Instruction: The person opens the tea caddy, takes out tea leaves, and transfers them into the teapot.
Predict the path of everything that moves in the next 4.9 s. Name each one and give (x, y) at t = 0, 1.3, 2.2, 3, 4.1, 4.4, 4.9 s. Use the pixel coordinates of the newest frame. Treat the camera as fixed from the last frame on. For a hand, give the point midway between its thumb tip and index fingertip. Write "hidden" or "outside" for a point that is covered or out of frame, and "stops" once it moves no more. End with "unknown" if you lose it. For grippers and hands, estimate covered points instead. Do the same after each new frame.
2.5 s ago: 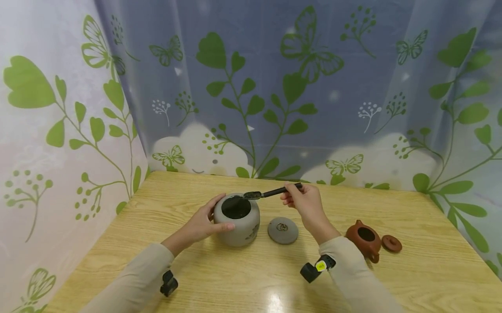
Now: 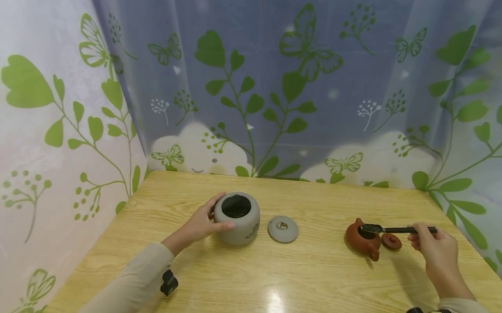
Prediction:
black tea scoop: (396, 230) (389, 228) (380, 217) (320, 200) (258, 191) (252, 196) (246, 201)
right hand: (402, 221) (392, 216) (383, 209) (327, 192) (265, 183) (255, 189) (246, 196)

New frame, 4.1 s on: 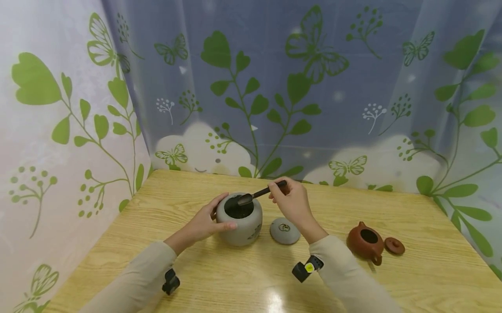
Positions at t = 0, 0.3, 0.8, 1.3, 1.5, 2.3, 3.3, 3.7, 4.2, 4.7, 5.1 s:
black tea scoop: (261, 192) (255, 197) (249, 202) (248, 204) (247, 204) (250, 206) (255, 202) (261, 199) (286, 190) (336, 190) (375, 202)
right hand: (268, 184) (258, 190) (249, 197) (248, 199) (248, 199) (253, 200) (263, 194) (272, 191) (298, 184) (346, 184) (382, 195)

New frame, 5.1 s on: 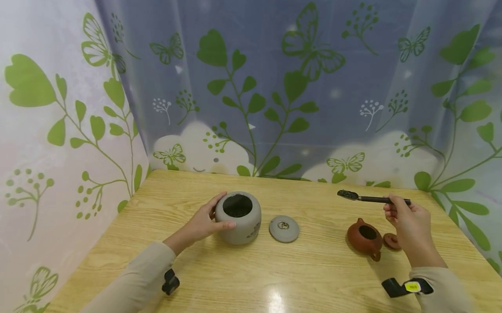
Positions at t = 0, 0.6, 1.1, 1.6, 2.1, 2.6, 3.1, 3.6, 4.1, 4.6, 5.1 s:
black tea scoop: (373, 199) (400, 221) (401, 233) (399, 234) (397, 231) (392, 229) (394, 229) (397, 226) (376, 219) (340, 215) (318, 214)
right hand: (380, 192) (405, 213) (406, 226) (404, 228) (400, 226) (395, 219) (396, 219) (400, 219) (378, 212) (345, 207) (324, 207)

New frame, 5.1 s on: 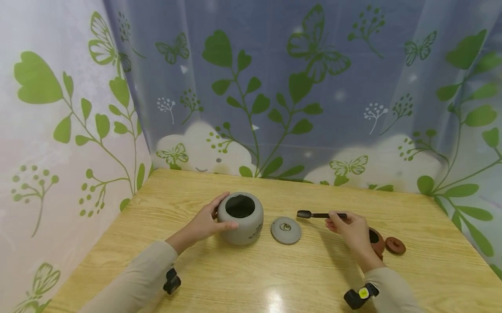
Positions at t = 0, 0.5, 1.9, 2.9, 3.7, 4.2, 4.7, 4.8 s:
black tea scoop: (321, 216) (312, 219) (305, 221) stops
right hand: (326, 209) (317, 218) (310, 224) (333, 204) (387, 220) (394, 234) stops

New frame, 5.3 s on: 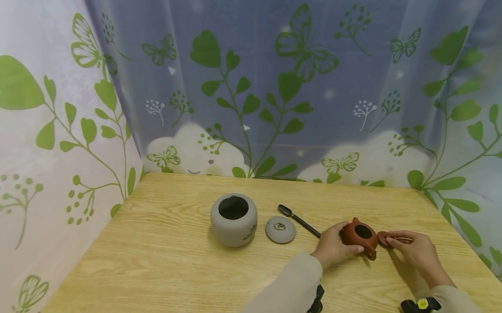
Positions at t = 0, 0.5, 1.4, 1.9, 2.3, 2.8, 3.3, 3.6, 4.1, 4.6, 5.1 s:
red clay teapot lid: (386, 239) (386, 236) (364, 228) stops
left hand: (351, 229) (351, 229) (350, 229) (350, 229) (350, 230) (347, 226) (337, 207) (323, 194) (292, 179) (260, 182) (238, 193)
right hand: (380, 230) (380, 228) (360, 221) (357, 224) (357, 224) (358, 220) (350, 211) (341, 208) (321, 206) (298, 210) (278, 222)

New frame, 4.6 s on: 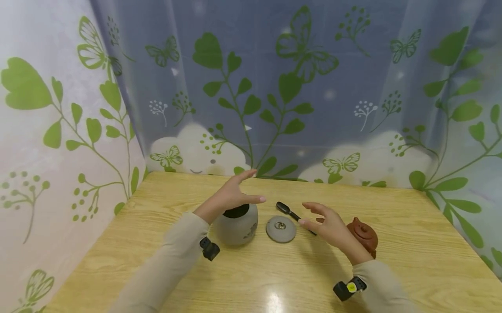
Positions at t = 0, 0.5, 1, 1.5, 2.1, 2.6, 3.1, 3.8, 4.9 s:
grey tea caddy lid: (281, 229) (281, 229) (280, 229) (280, 229) (279, 228) (277, 218) (267, 205) (237, 202) (233, 205)
left hand: (260, 182) (239, 192) (233, 201) (232, 203) (232, 204) (229, 204) (227, 205) unknown
right hand: (299, 209) (279, 221) (277, 222) (277, 224) (277, 225) (275, 214) (265, 202) (238, 199) (233, 202)

